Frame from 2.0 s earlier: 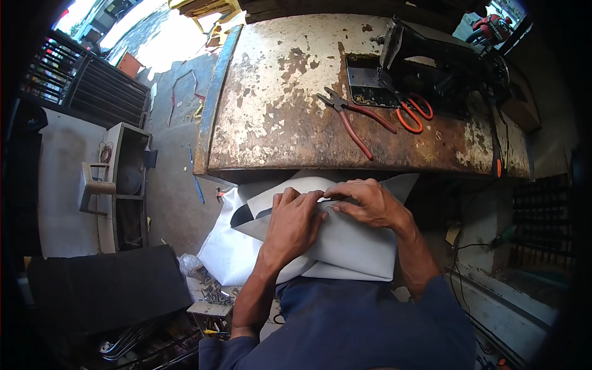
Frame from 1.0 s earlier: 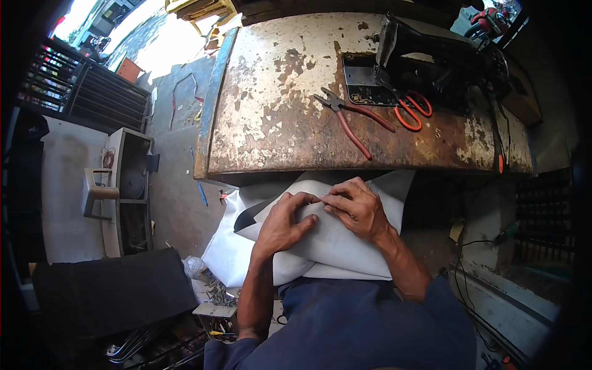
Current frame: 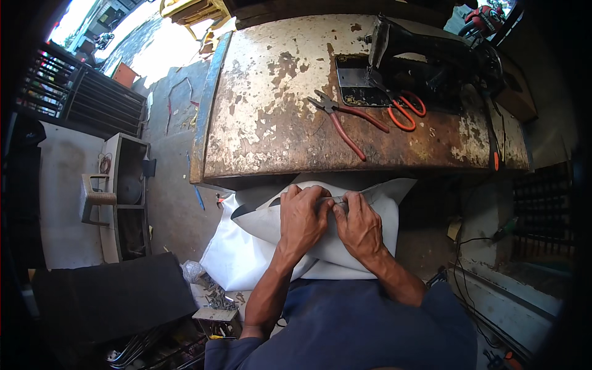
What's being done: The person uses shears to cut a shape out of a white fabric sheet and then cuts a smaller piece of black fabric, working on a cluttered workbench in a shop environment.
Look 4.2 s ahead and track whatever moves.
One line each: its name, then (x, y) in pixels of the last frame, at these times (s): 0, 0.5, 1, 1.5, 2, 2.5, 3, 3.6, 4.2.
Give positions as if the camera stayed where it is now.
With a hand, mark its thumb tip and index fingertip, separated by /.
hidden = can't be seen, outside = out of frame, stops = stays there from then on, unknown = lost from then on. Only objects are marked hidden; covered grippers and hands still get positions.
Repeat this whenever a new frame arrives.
left hand: (329, 203)/(325, 198) (329, 204)/(324, 199) (311, 221)/(311, 215) (315, 237)/(315, 238) (316, 231)/(314, 234) (316, 231)/(316, 232) (314, 232)/(316, 229) (316, 227)/(314, 232) (314, 230)/(313, 234)
right hand: (336, 207)/(345, 199) (346, 246)/(367, 254) (349, 205)/(347, 196) (331, 229)/(327, 219) (333, 230)/(333, 223) (334, 226)/(334, 221) (337, 225)/(336, 220) (337, 223)/(334, 213) (341, 219)/(341, 216)

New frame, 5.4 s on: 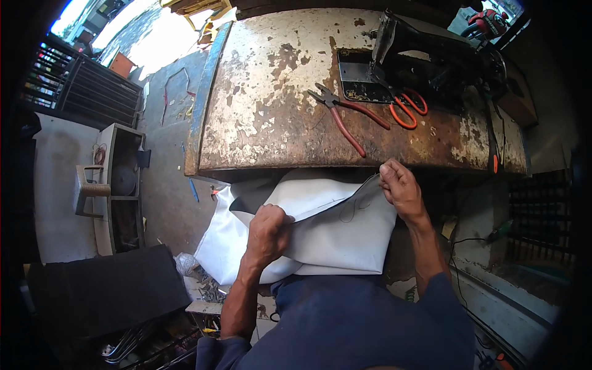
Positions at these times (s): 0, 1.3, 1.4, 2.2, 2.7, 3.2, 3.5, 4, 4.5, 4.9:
white fabric with black backing: (322, 227) (305, 249) (305, 248) (310, 238) (315, 236) (317, 234) (315, 237) (315, 236) (323, 232) (316, 226)
red-handled pliers: (345, 112) (345, 112) (345, 112) (345, 112) (345, 112) (364, 152) (352, 239) (355, 237) (371, 246) (433, 132)
left hand: (293, 228)/(290, 226) (291, 230)/(294, 232) (291, 229)/(294, 232) (298, 223)/(299, 230) (296, 215)/(293, 215) (312, 216)/(308, 207) (315, 217)/(315, 209) (316, 218)/(316, 210) (304, 217)/(303, 212) (283, 217)/(282, 210)
right hand: (369, 179)/(372, 192) (304, 232)/(301, 222) (302, 230)/(301, 222) (331, 223)/(331, 223) (333, 144)/(350, 107) (382, 172)/(380, 158) (361, 252)/(357, 253) (356, 244)/(364, 259) (381, 251)/(392, 250) (432, 148)/(444, 145)

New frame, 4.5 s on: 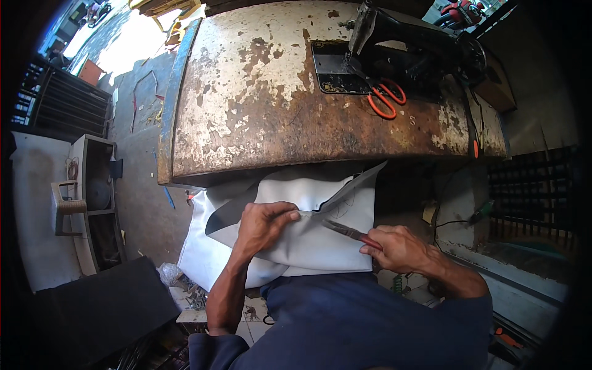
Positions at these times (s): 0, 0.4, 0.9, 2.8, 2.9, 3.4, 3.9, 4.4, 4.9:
white fabric with black backing: (309, 227) (302, 222) (293, 219) (297, 225) (295, 224) (295, 222) (271, 241) (270, 245) (278, 252)
red-handled pliers: (361, 237) (416, 118) (409, 111) stops
left hand: (289, 213)/(287, 208) (267, 216)/(265, 208) (277, 237)/(289, 226) (276, 209)/(275, 202) (270, 207)/(271, 203) (263, 211)/(259, 204) (255, 280)/(264, 272) (228, 286)/(226, 284) (267, 295)/(271, 292)
right hand: (371, 242)/(382, 239) (416, 134)/(428, 130) (314, 210)/(308, 201) (305, 203)/(319, 216) (337, 201)/(355, 219) (352, 191)/(348, 159) (286, 242)/(273, 222) (361, 237)/(357, 228) (298, 240)/(279, 208)

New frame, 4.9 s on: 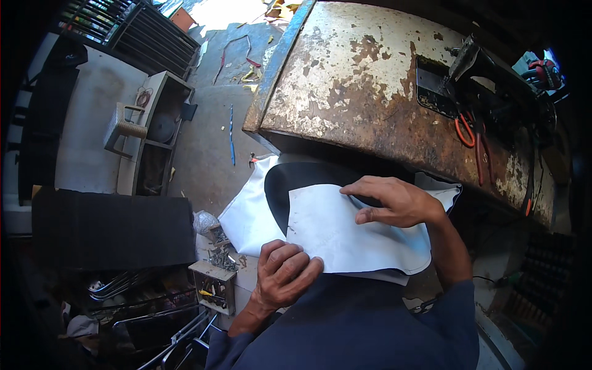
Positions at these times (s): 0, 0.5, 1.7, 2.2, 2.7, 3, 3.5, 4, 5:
white fabric with black backing: (338, 228) (350, 232) (394, 234) (411, 229) (415, 224) (417, 223) (407, 222) stops
left hand: (310, 265)/(317, 262) (304, 253)/(303, 241) (433, 198)/(440, 189) (436, 197)/(442, 180) (425, 190)/(426, 181) (420, 192)/(426, 186) (407, 189)/(413, 180) stops
right hand: (359, 224)/(350, 191) (402, 265)/(403, 243) (449, 203)/(449, 195) (477, 181)/(472, 176) (481, 172)/(478, 169) (473, 187)/(472, 171) (466, 176)/(465, 167) (466, 188)/(469, 184) (474, 174)/(466, 166)

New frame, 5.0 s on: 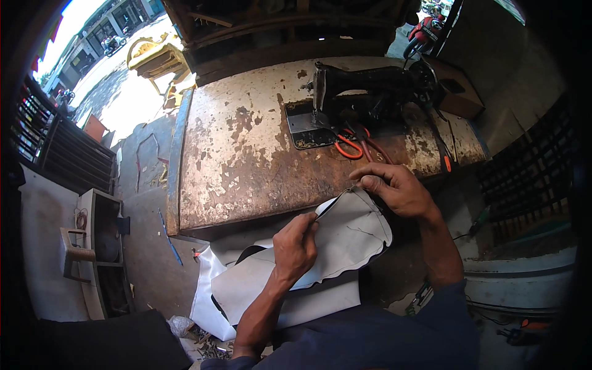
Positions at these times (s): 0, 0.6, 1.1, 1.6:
white fabric with black backing: (324, 253) (322, 254) (319, 258) (323, 266)
left hand: (313, 224)/(313, 216) (312, 226)/(313, 218) (325, 279)/(335, 270) (362, 298)/(370, 289)
right hand: (360, 182)/(353, 179) (347, 199)/(343, 190) (380, 270)/(381, 264) (372, 277)/(377, 275)

